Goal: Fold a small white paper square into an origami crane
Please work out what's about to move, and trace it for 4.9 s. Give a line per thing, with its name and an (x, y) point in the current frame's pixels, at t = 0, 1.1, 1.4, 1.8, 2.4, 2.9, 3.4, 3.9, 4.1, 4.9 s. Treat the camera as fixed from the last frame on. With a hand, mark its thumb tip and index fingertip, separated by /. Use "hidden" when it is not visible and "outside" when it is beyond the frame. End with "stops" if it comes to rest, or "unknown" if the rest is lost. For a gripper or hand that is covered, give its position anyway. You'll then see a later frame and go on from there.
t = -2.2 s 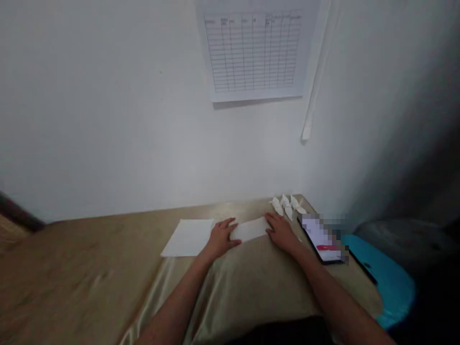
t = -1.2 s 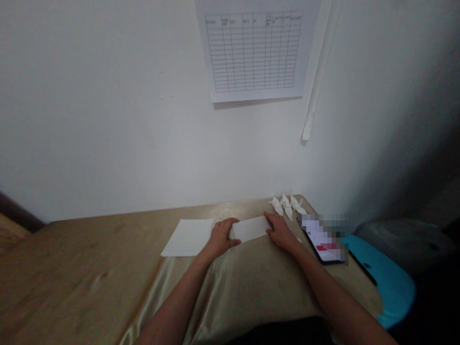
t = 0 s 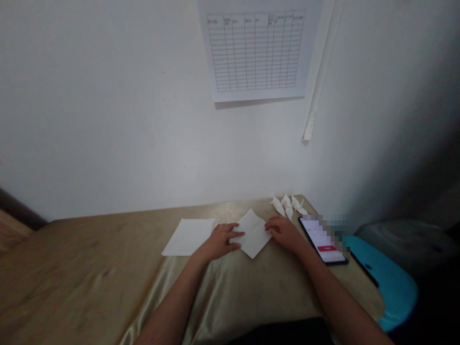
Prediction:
left hand: (240, 247)/(244, 235) (244, 261)/(247, 238) (243, 260)/(246, 241) (242, 241)/(242, 239) (240, 235)/(246, 226) (242, 240)/(244, 232) (241, 236)/(244, 229) (241, 235)/(244, 227) (241, 235)/(244, 227) (246, 232)/(243, 228)
right hand: (272, 230)/(265, 231) (258, 247)/(250, 236) (257, 260)/(252, 237) (263, 243)/(257, 238) (263, 228)/(262, 219) (262, 234)/(262, 229) (262, 232)/(263, 228) (262, 231)/(263, 228) stops

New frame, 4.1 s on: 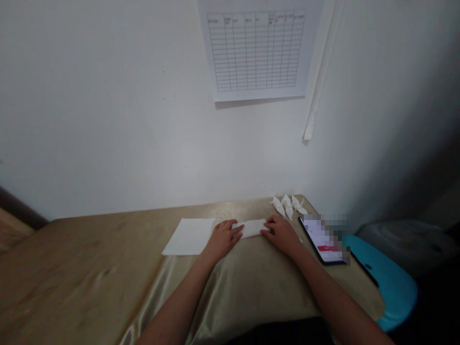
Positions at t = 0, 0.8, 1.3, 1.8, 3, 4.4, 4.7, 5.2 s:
left hand: (241, 235)/(244, 227) (246, 232)/(243, 227) (253, 234)/(244, 226) (247, 238)/(242, 226) (232, 241)/(238, 230) (248, 240)/(239, 227) (242, 241)/(237, 226) (231, 242)/(234, 228)
right hand: (262, 231)/(262, 227) (261, 228)/(264, 228) (257, 232)/(262, 222) (259, 233)/(260, 221) (260, 235)/(262, 227) (252, 238)/(259, 222) (256, 239)/(258, 219) (269, 238)/(263, 223)

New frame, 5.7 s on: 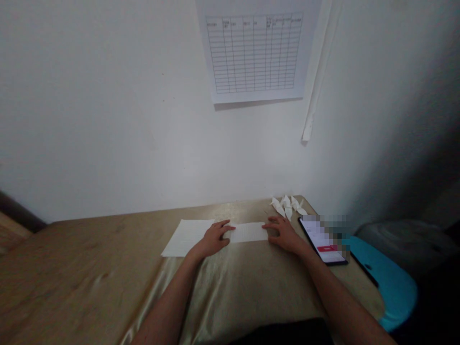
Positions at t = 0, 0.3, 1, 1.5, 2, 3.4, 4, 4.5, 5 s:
left hand: (225, 241)/(234, 228) (235, 243)/(236, 229) (241, 247)/(240, 229) (243, 251)/(241, 231) (244, 242)/(243, 231) (247, 250)/(247, 233) (247, 246)/(247, 233) (248, 249)/(246, 232) (249, 249)/(251, 235)
right hand: (272, 239)/(264, 227) (266, 243)/(260, 226) (263, 246)/(257, 230) (264, 249)/(256, 231) (263, 251)/(255, 231) (256, 235)/(257, 235) (256, 234)/(256, 234) (257, 233)/(258, 233) (258, 233)/(259, 232)

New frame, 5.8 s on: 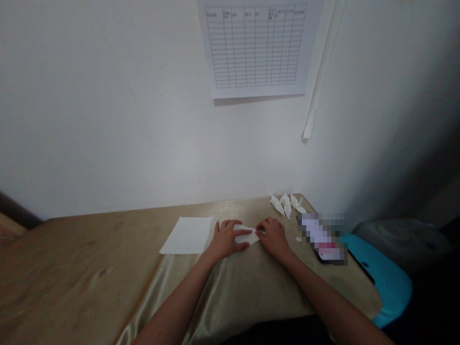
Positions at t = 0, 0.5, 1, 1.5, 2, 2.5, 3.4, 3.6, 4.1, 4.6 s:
right hand: (258, 231)/(258, 230) (258, 232)/(258, 231) (257, 228)/(257, 227) (254, 239)/(258, 226) (256, 236)/(257, 223) (263, 231)/(259, 223) (271, 223)/(263, 221) (268, 223)/(263, 223) (262, 234)/(260, 223) (254, 244)/(257, 225)

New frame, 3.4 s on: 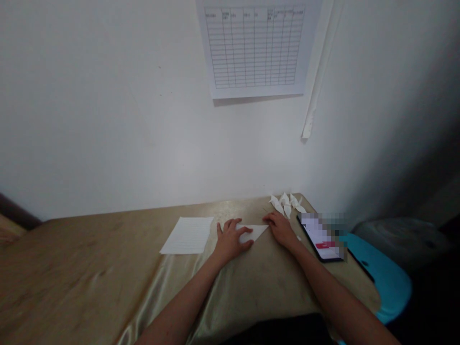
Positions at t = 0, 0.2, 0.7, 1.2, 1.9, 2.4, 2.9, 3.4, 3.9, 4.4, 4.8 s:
small white origami paper: (249, 234) (249, 234) (249, 233) (250, 234) (250, 234) (250, 233) (250, 234) (250, 234) (249, 233) (247, 227) (246, 225)
left hand: (252, 243)/(251, 231) (252, 241)/(251, 231) (248, 240)/(250, 231) (248, 240)/(250, 231) (253, 245)/(252, 231) (252, 245)/(251, 231) (252, 246)/(252, 231) (251, 245)/(252, 231) (252, 246)/(249, 228) (247, 237)/(250, 229) (245, 234)/(247, 232)
right hand: (272, 223)/(264, 221) (268, 222)/(263, 222) (262, 233)/(260, 222) (255, 243)/(257, 225) (257, 240)/(258, 225) (261, 235)/(259, 224) (268, 228)/(260, 225) (271, 226)/(261, 225) (268, 231)/(261, 226) (265, 232)/(261, 226) (262, 227)/(260, 227)

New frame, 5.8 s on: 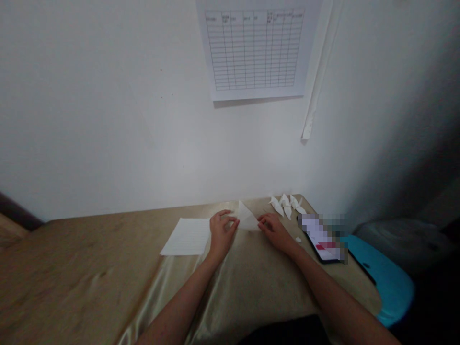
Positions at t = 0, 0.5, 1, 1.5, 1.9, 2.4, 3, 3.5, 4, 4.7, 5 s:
small white origami paper: (245, 218) (246, 230) (245, 229) (244, 228) (244, 229) (248, 234) stops
left hand: (236, 220)/(237, 221) (239, 232)/(237, 232) (239, 233)/(241, 223) (239, 232)/(242, 226) (241, 235)/(242, 224) (248, 245)/(246, 229) (248, 243)/(245, 231) (252, 245)/(245, 231) (251, 245)/(246, 229) (252, 244)/(252, 230) (251, 246)/(252, 230)
right hand: (260, 224)/(260, 227) (262, 232)/(259, 223) (254, 250)/(250, 233) (255, 237)/(253, 236) (257, 234)/(255, 232) (260, 229)/(259, 228) stops

